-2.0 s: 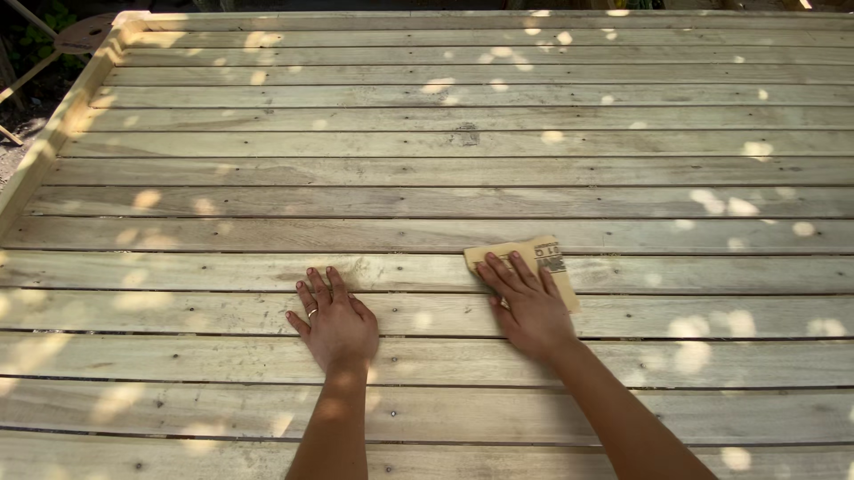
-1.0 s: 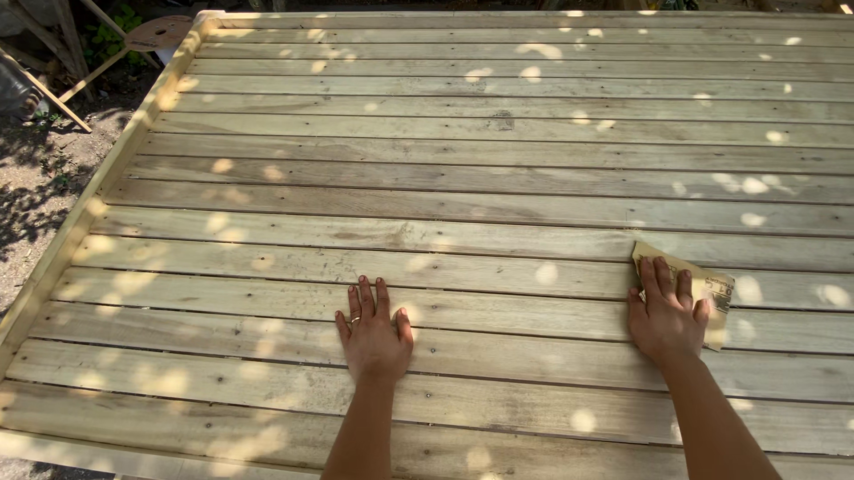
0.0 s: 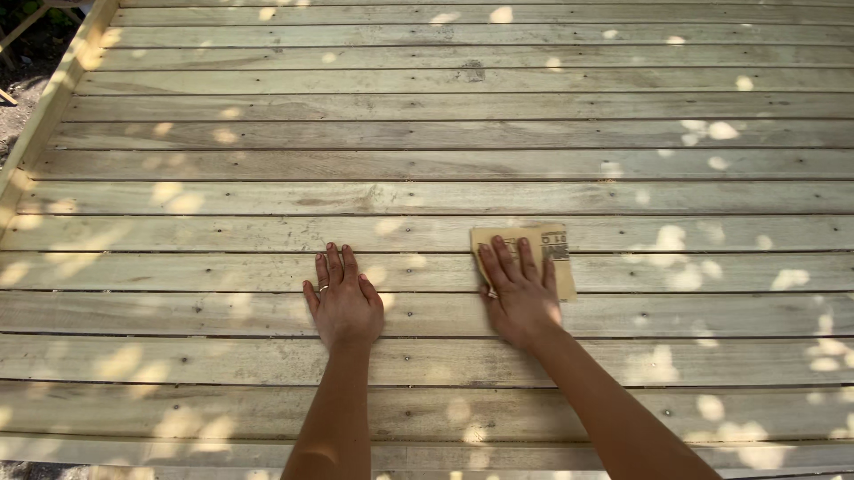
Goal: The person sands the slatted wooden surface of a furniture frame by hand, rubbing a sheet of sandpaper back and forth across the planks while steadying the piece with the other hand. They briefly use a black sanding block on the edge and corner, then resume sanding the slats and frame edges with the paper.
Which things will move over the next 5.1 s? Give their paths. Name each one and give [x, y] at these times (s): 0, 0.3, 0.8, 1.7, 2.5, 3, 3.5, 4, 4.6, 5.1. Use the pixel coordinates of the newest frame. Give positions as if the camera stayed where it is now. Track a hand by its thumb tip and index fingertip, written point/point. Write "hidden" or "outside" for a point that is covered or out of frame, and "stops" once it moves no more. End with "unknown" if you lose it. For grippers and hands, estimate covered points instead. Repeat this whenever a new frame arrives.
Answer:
tan sandpaper sheet with black abrasive side: [523, 264] [456, 280] [498, 267] [444, 265] [482, 271] [450, 263] [441, 266] [440, 259] [456, 301] [575, 350]
right hand: [489, 288]/[486, 250] [435, 319]/[416, 281] [482, 311]/[457, 289] [423, 304]/[405, 280] [454, 300]/[438, 278] [423, 292]/[409, 261] [412, 288]/[399, 255] [407, 286]/[395, 252] [435, 349]/[410, 305] [569, 403]/[528, 384]

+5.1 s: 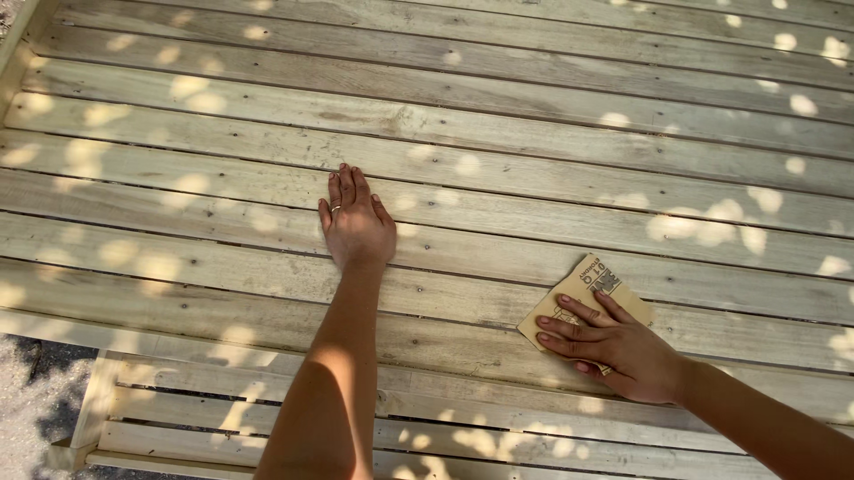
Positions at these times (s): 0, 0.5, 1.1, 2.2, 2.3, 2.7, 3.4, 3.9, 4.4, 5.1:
tan sandpaper sheet with black abrasive side: [586, 311] [460, 293] [395, 238] [539, 279] [477, 267] [434, 256] [452, 250] [389, 231] [374, 247] [369, 243]
left hand: [373, 195]/[353, 165] [365, 248]/[350, 211] [339, 270]/[293, 241] [344, 279]/[315, 246] [344, 278]/[315, 245] [334, 268]/[300, 242] [341, 265]/[306, 240] [341, 267]/[306, 239] [335, 270]/[302, 239] [322, 268]/[276, 244]
right hand: [570, 360]/[531, 337] [455, 344]/[421, 327] [375, 276]/[351, 262] [523, 320]/[491, 300] [468, 309]/[439, 293] [436, 306]/[407, 285] [445, 293]/[416, 267] [379, 279]/[353, 245] [359, 305]/[333, 271] [371, 299]/[334, 282]

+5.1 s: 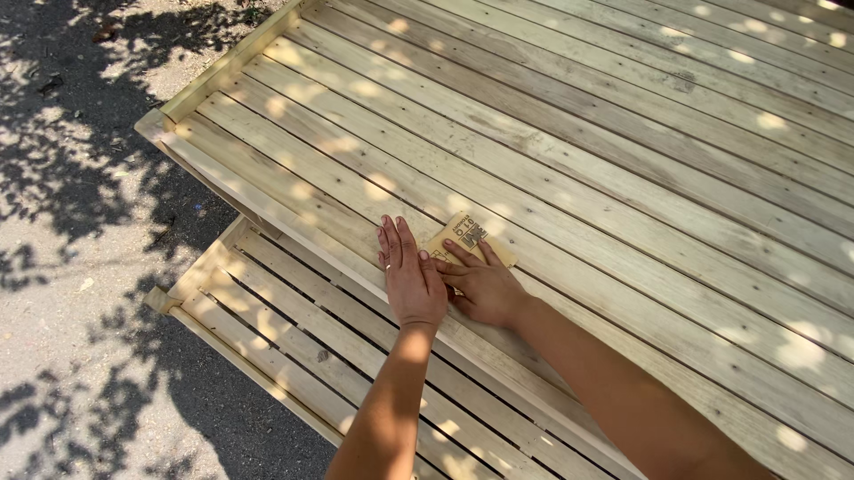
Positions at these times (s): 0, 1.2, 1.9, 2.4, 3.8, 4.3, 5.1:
tan sandpaper sheet with black abrasive side: [466, 249] [397, 203] [366, 138] [581, 190] [472, 314] [453, 307] [448, 281]
left hand: [423, 250]/[398, 216] [336, 197]/[332, 156] [334, 187]/[328, 153] [330, 181]/[324, 152] [404, 220]/[409, 187] [405, 222]/[414, 193] [401, 215]/[415, 200]
right hand: [447, 296]/[423, 269] [365, 226]/[362, 199] [324, 153]/[335, 128] [596, 205]/[630, 189] [429, 328]/[436, 279] [410, 314]/[421, 271] [398, 292]/[401, 267]

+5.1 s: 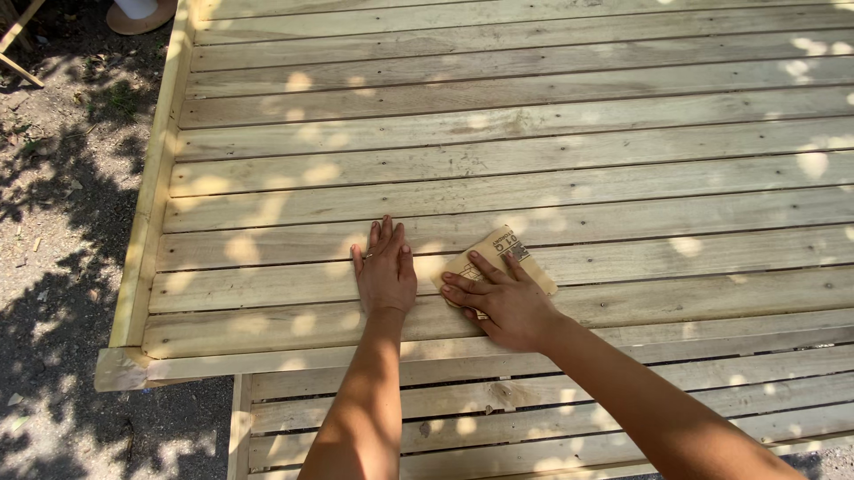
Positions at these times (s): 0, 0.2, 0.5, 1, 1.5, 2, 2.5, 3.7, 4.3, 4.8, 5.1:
tan sandpaper sheet with black abrasive side: [499, 272] [555, 278] [475, 266] [520, 276] [571, 303] [563, 291] [567, 301] [371, 209] [475, 205] [442, 207] [420, 223]
left hand: [404, 245]/[402, 222] [408, 245]/[402, 222] [399, 244]/[400, 224] [401, 245]/[400, 225] [406, 245]/[401, 225] [410, 245]/[403, 225] [413, 245]/[404, 224] [371, 230]/[372, 207] [484, 234]/[489, 197] [456, 232]/[456, 196] [432, 249]/[432, 215]
right hand: [466, 313]/[445, 290] [516, 312]/[490, 281] [446, 308]/[425, 282] [494, 304]/[474, 274] [530, 316]/[514, 273] [523, 305]/[515, 263] [522, 309]/[517, 263] [552, 196]/[565, 170] [557, 227]/[572, 194] stops

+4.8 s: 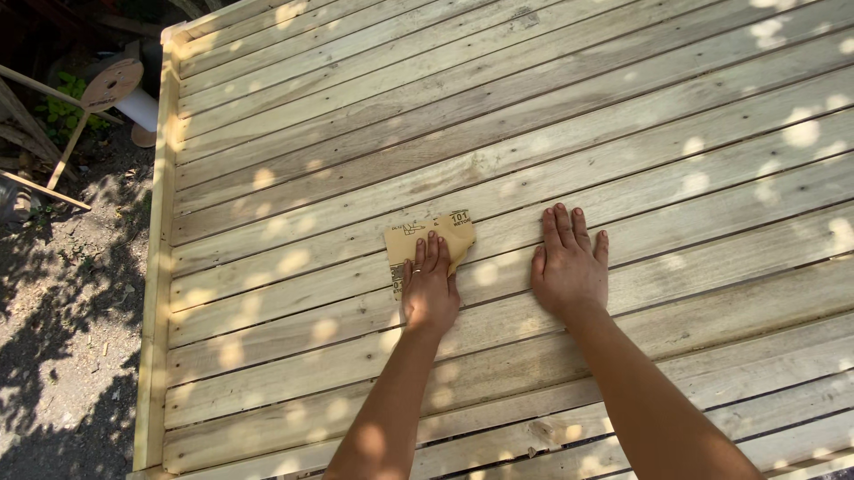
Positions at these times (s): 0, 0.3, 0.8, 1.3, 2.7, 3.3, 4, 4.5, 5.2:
tan sandpaper sheet with black abrasive side: [427, 249] [408, 271] [408, 270] [429, 271] [382, 248] [436, 225] [465, 213] [488, 203] [383, 219]
left hand: [447, 271]/[439, 235] [426, 294]/[419, 259] [428, 294]/[423, 259] [447, 291]/[440, 256] [408, 258]/[397, 228] [452, 242]/[448, 211] [480, 224]/[479, 193] [511, 218]/[503, 186] [409, 234]/[395, 202]

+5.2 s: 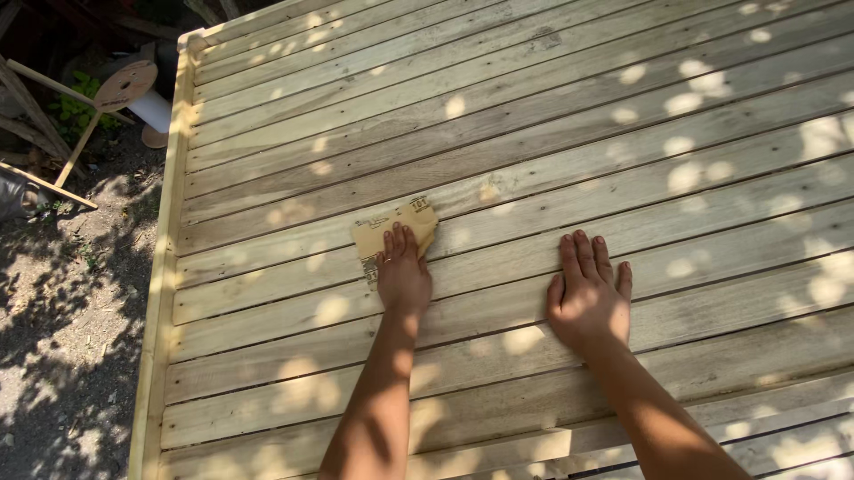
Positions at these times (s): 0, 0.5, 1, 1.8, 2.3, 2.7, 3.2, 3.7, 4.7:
tan sandpaper sheet with black abrasive side: [394, 236] [326, 233] [453, 183] [466, 198] [467, 195] [452, 226] [468, 221] [474, 218] [538, 191]
left hand: [420, 252]/[406, 218] [353, 238]/[340, 213] [481, 198]/[471, 165] [489, 213]/[481, 181] [491, 208]/[484, 180] [480, 244]/[475, 211] [489, 240]/[485, 205] [493, 238]/[488, 201] [554, 211]/[548, 171]
right hand: [560, 275]/[569, 236] [563, 282]/[577, 240] [558, 287]/[573, 244] [553, 290]/[570, 245] [551, 291]/[567, 248] [543, 306]/[564, 260] [551, 289]/[567, 246] [549, 290]/[567, 246] [555, 276]/[569, 235]

